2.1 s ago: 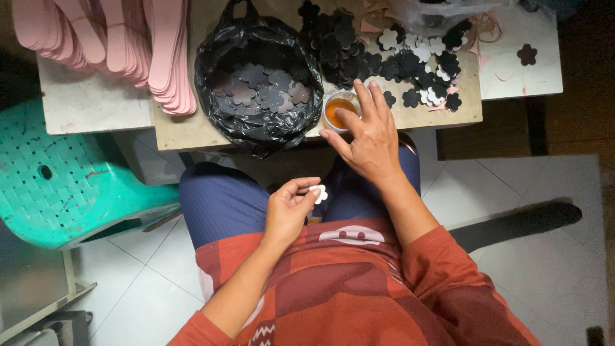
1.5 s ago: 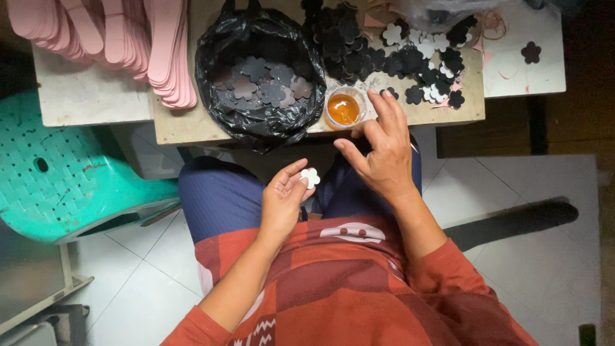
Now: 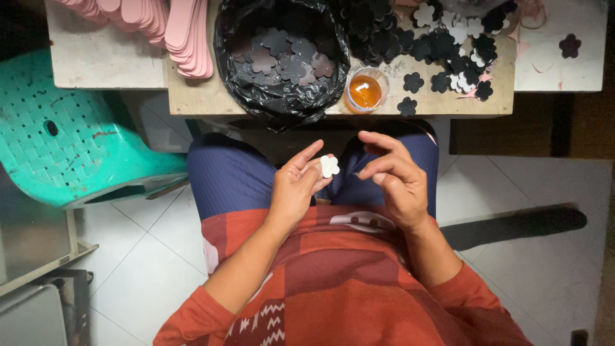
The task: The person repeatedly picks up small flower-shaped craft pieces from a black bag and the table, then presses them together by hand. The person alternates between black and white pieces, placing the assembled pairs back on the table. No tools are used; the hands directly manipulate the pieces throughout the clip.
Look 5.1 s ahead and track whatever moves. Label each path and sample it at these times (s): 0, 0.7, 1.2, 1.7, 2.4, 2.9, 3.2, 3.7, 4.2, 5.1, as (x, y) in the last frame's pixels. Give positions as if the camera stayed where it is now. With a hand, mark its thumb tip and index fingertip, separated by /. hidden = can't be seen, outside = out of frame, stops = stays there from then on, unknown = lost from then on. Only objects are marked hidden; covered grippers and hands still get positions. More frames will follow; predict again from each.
black-and-white flower cutout: (329, 166) (330, 167) (335, 173) (347, 158) (344, 161) (338, 166) (348, 155) (341, 174) (339, 172) (337, 170)
dark brown flower cutout: hidden hidden hidden hidden (271, 33) (309, 125) (336, 173) (329, 170) (334, 174) (335, 171)
left hand: (318, 164)/(320, 143) (320, 167)/(320, 143) (328, 169)/(327, 147) (325, 140)/(329, 133) (262, 31)/(270, 23) (303, 119)/(308, 105) (331, 160)/(335, 155) (317, 158)/(335, 154) (315, 158)/(333, 153) (326, 165)/(333, 151)
right hand: (374, 179)/(361, 171) (395, 159)/(399, 115) (351, 174)/(370, 131) (362, 162)/(398, 117) (357, 163)/(385, 120) (354, 168)/(380, 121) (362, 159)/(385, 117) (355, 172)/(375, 126) (355, 169)/(375, 126) (350, 168)/(372, 128)

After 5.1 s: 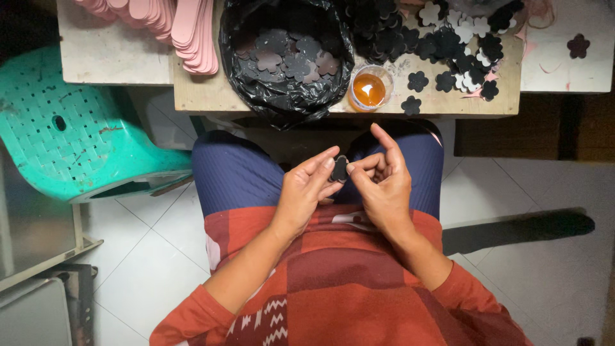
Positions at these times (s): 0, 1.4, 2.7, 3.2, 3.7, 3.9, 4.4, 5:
left hand: (329, 163)/(337, 150) (334, 170)/(334, 146) (334, 169)/(329, 145) (336, 174)/(329, 147) (333, 170)/(327, 147) (331, 169)/(327, 146) (333, 169)/(330, 143) (318, 151)/(319, 137)
right hand: (353, 166)/(375, 127) (350, 167)/(366, 131) (353, 163)/(367, 130) (350, 170)/(361, 132) (347, 172)/(359, 133) (344, 173)/(356, 133) (347, 169)/(359, 132) (410, 30)/outside

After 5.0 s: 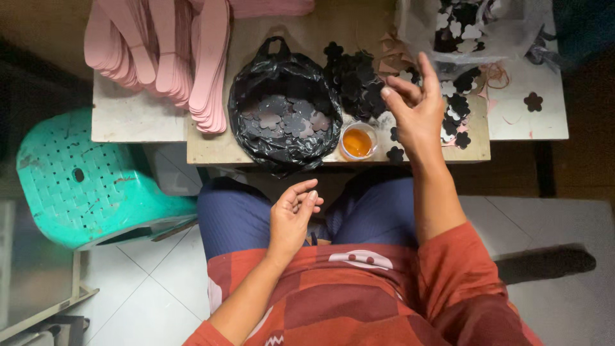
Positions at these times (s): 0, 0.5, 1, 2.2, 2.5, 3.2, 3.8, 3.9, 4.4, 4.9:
black-and-white flower cutout: (395, 134) (395, 134) (395, 134) (351, 198) (350, 198) (340, 203) (331, 207) (329, 207) (321, 213) (323, 201)
left hand: (314, 195)/(315, 182) (317, 199)/(319, 188) (314, 202)/(316, 190) (347, 213)/(340, 178) (319, 187)/(340, 187) (335, 200)/(337, 180) (317, 190)/(333, 182) (317, 189)/(332, 181) (336, 212)/(337, 200) (321, 201)/(323, 180)
right hand: (388, 93)/(422, 58) (435, 130)/(459, 102) (396, 138)/(421, 102) (363, 196)/(381, 161) (361, 198)/(382, 161) (369, 185)/(387, 155) (375, 155)/(370, 142) (372, 156)/(369, 142) (345, 161)/(357, 141) (353, 170)/(371, 152)

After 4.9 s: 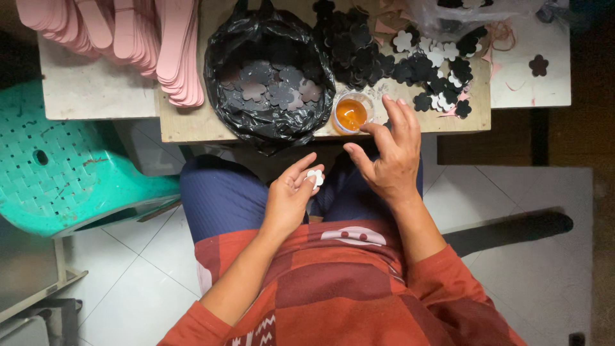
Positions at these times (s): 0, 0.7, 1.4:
right hand: (347, 144)/(366, 125) (342, 185)/(335, 173) (351, 198)/(344, 191)

